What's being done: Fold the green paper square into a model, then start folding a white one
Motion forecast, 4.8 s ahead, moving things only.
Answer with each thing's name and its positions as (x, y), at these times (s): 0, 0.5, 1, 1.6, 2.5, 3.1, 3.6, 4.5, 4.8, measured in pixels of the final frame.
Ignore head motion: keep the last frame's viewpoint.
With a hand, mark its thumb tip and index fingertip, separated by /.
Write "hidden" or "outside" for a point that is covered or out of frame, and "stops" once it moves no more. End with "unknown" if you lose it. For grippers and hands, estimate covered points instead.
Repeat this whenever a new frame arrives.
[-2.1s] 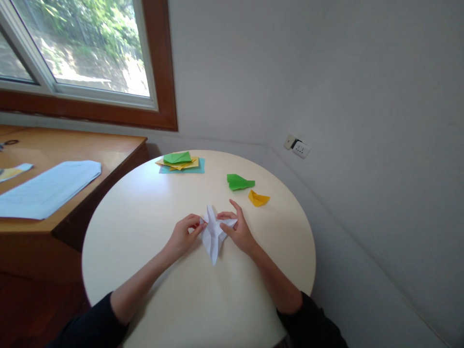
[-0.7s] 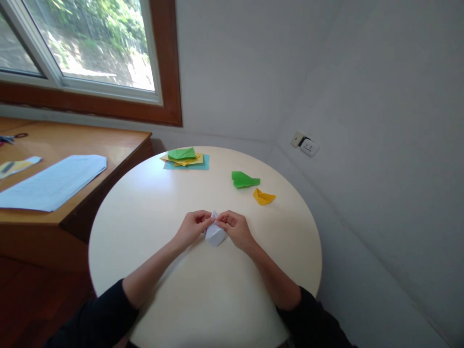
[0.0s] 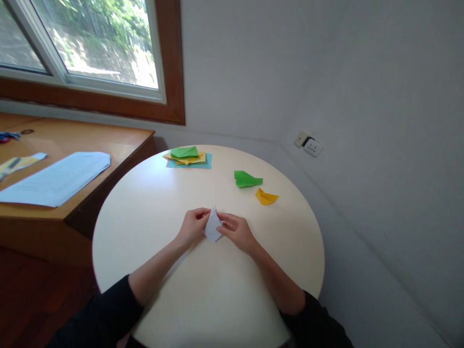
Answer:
white folded origami paper: (213, 226) (220, 218) (218, 218) (219, 214) (222, 207) (220, 207) (221, 210) stops
left hand: (216, 213)/(217, 215) (218, 214)/(221, 209) (217, 217)/(214, 210) (219, 221)/(216, 208) (219, 209)/(217, 200) (217, 210)/(215, 200) (216, 212)/(219, 208) stops
right hand: (216, 228)/(214, 214) (222, 219)/(222, 208) (221, 219)/(224, 208) (223, 218)/(224, 214) (232, 210)/(234, 196) (224, 216)/(227, 205) (225, 214)/(226, 212) (225, 215)/(227, 207) (223, 216)/(225, 208)

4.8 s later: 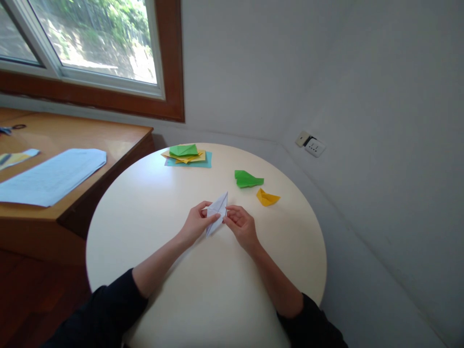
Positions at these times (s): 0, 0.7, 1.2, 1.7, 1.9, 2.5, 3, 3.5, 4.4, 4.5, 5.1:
white folded origami paper: (218, 212) (220, 213) (221, 213) (223, 216) (224, 221) stops
left hand: (223, 214)/(218, 210) (228, 224)/(223, 214) (224, 225)/(221, 212) (228, 225)/(227, 216) (224, 215)/(227, 215) (222, 213)/(225, 212) (223, 215)/(225, 211) (224, 216)/(224, 211) (228, 218)/(222, 212) (228, 218)/(222, 213) (229, 220)/(222, 220)
right hand: (223, 218)/(226, 209) (221, 219)/(225, 216) (225, 217)/(230, 217) (222, 216)/(234, 214) (225, 215)/(237, 213) (225, 216)/(238, 213) (224, 216)/(237, 214) (224, 216)/(235, 214) stops

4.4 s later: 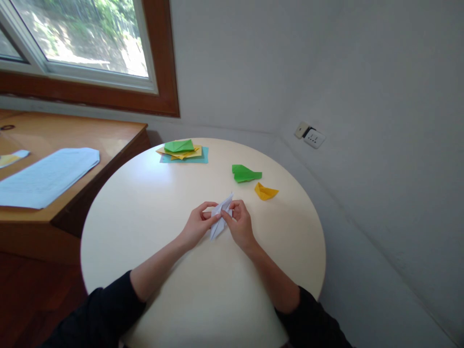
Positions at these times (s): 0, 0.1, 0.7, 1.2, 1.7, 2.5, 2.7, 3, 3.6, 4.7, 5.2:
white folded origami paper: (221, 216) (221, 216) (220, 219) (220, 219) (219, 210) (216, 223) (215, 223) (215, 225) (216, 222) (210, 225) (207, 225)
left hand: (224, 214)/(218, 208) (224, 214)/(219, 210) (225, 216)/(219, 216) (227, 221)/(219, 215) (211, 215)/(215, 213) (213, 225)/(214, 229) (207, 231)/(215, 230) (210, 234)/(214, 233) (211, 226)/(214, 228) (208, 237)/(212, 232) (204, 234)/(209, 230)
right hand: (222, 211)/(231, 210) (222, 211)/(231, 209) (221, 211)/(230, 209) (219, 212)/(231, 207) (219, 210)/(219, 199) (219, 224)/(217, 229) (219, 226)/(217, 231) (218, 231)/(216, 232) (216, 225)/(215, 225) (216, 233)/(209, 228) (209, 230)/(207, 232)

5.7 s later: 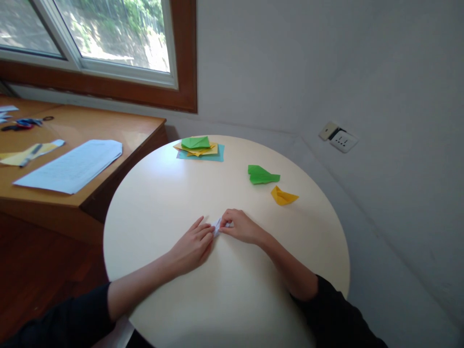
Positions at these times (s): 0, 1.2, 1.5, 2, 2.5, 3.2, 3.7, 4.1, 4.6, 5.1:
white folded origami paper: (218, 226) (218, 226) (218, 219) (215, 216) (215, 214) (218, 211) (218, 209) (219, 207) (224, 205) (224, 207)
left hand: (211, 241)/(218, 238) (212, 231)/(216, 233) (209, 223)/(213, 227) (217, 218)/(213, 220) (215, 218)/(211, 218) (219, 217)/(213, 219) (218, 216)/(213, 217) (220, 214)/(215, 217) (222, 212)/(221, 211) (225, 209)/(224, 210)
right hand: (220, 229)/(220, 231) (219, 227)/(218, 229) (228, 220)/(234, 231) (216, 218)/(218, 221) (224, 213)/(217, 207) (223, 212)/(224, 211) (226, 212)/(224, 213) (221, 212)/(221, 211) (227, 208)/(225, 210) (229, 207)/(226, 209)

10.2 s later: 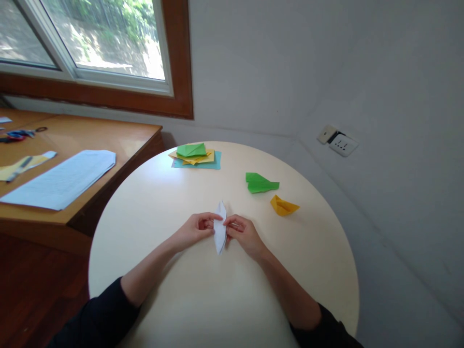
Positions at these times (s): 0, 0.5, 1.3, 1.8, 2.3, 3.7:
white folded origami paper: (220, 227) (222, 227) (219, 227) (224, 219) (222, 227) (223, 216)
left hand: (219, 232)/(223, 221) (221, 230)/(220, 223) (219, 221)/(213, 221) (221, 223)/(223, 220) (222, 222)/(224, 220) (223, 222)/(225, 227)

